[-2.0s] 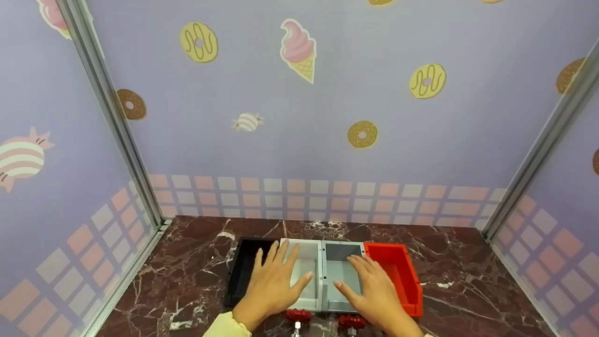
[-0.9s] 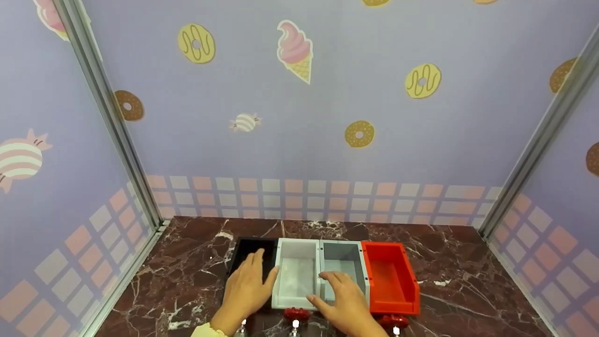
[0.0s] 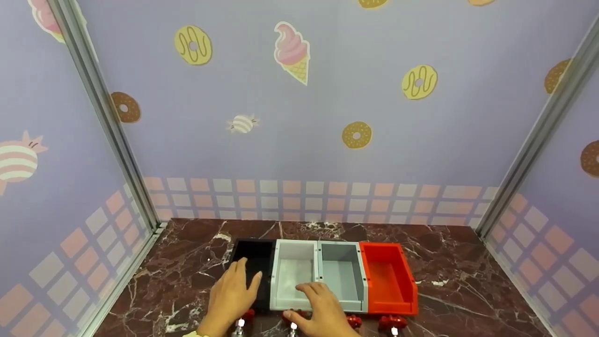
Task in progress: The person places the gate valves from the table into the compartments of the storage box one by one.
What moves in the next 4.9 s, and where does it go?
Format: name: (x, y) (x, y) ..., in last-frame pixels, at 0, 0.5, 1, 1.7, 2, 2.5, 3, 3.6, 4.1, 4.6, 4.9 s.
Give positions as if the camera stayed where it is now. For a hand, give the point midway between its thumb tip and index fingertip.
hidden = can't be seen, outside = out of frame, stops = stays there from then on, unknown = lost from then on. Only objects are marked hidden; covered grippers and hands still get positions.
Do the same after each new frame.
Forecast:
left hand: (251, 262) (246, 263) (239, 266) (230, 269) (229, 270) (227, 273) stops
right hand: (287, 295) (274, 301) (265, 307) (253, 316) (247, 316) (238, 321) (232, 321) (228, 321) (228, 317) (235, 313) (236, 312)

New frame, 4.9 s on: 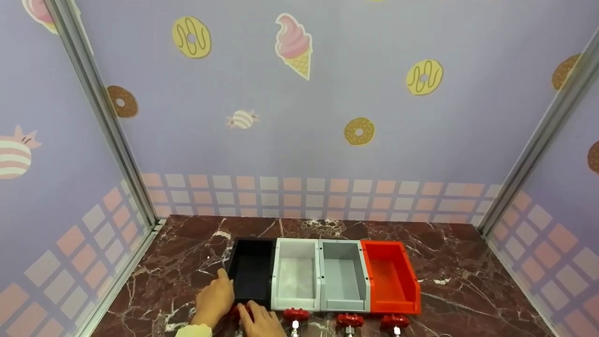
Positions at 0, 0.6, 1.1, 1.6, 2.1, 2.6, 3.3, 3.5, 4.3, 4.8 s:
metal gate valve with red handwheel: (241, 325) (243, 325) (246, 319) (250, 312) (250, 302) (251, 293) (250, 286) (251, 284) stops
right hand: (237, 311) (238, 314) (244, 303) (249, 303) (249, 297) (251, 289) (251, 281) (251, 279) (250, 275) (248, 274)

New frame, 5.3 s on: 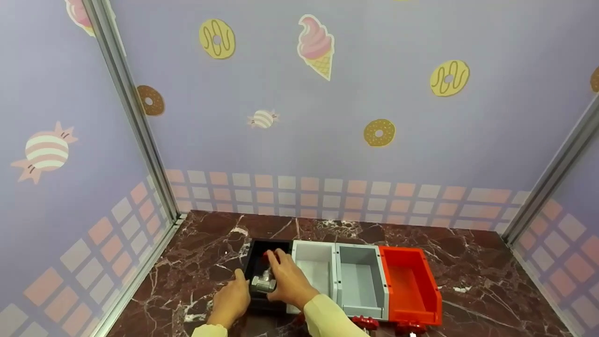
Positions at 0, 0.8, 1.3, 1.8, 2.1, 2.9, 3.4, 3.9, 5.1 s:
left hand: (243, 276) (243, 276) (243, 276) (243, 276) (243, 276) (242, 276) (243, 275) (242, 275) (265, 268)
right hand: (266, 267) (264, 269) (262, 269) (261, 271) (261, 271) (259, 272) (257, 272) (259, 271) (280, 270)

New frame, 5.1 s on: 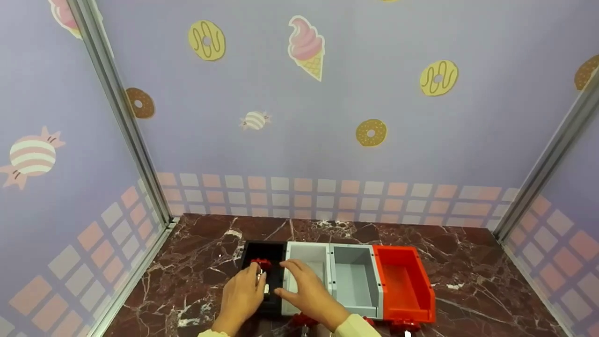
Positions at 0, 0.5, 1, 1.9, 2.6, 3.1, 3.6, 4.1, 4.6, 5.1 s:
left hand: (259, 270) (269, 272) (275, 275) (280, 279) stops
right hand: (274, 272) (288, 279) (297, 289) (302, 307) (302, 318) (300, 321) (296, 325) stops

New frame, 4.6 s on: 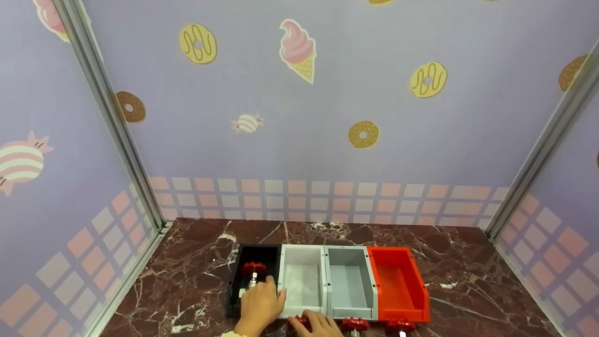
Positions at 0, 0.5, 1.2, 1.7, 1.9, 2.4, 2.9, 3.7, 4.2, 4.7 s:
metal gate valve with red handwheel: (300, 330) (301, 330) (301, 332) (301, 330) (301, 327) (302, 320) (302, 308) (303, 294) (304, 287) (303, 281)
right hand: (286, 325) (287, 326) (288, 326) (290, 323) (291, 320) (297, 310) (293, 306) (299, 292) (300, 285) (300, 279)

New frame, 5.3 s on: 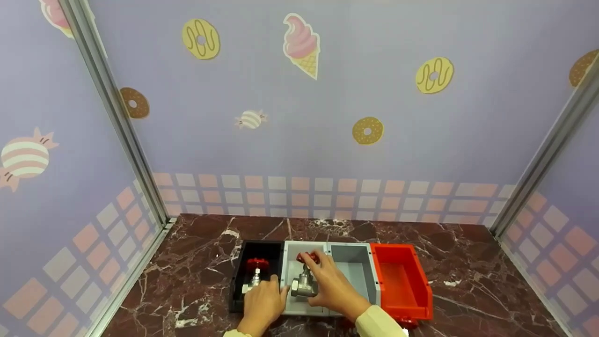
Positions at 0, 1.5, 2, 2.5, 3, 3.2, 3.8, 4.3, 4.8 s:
right hand: (302, 272) (299, 272) (298, 273) (295, 274) (295, 272) (295, 271) (295, 274) (306, 267) (317, 269)

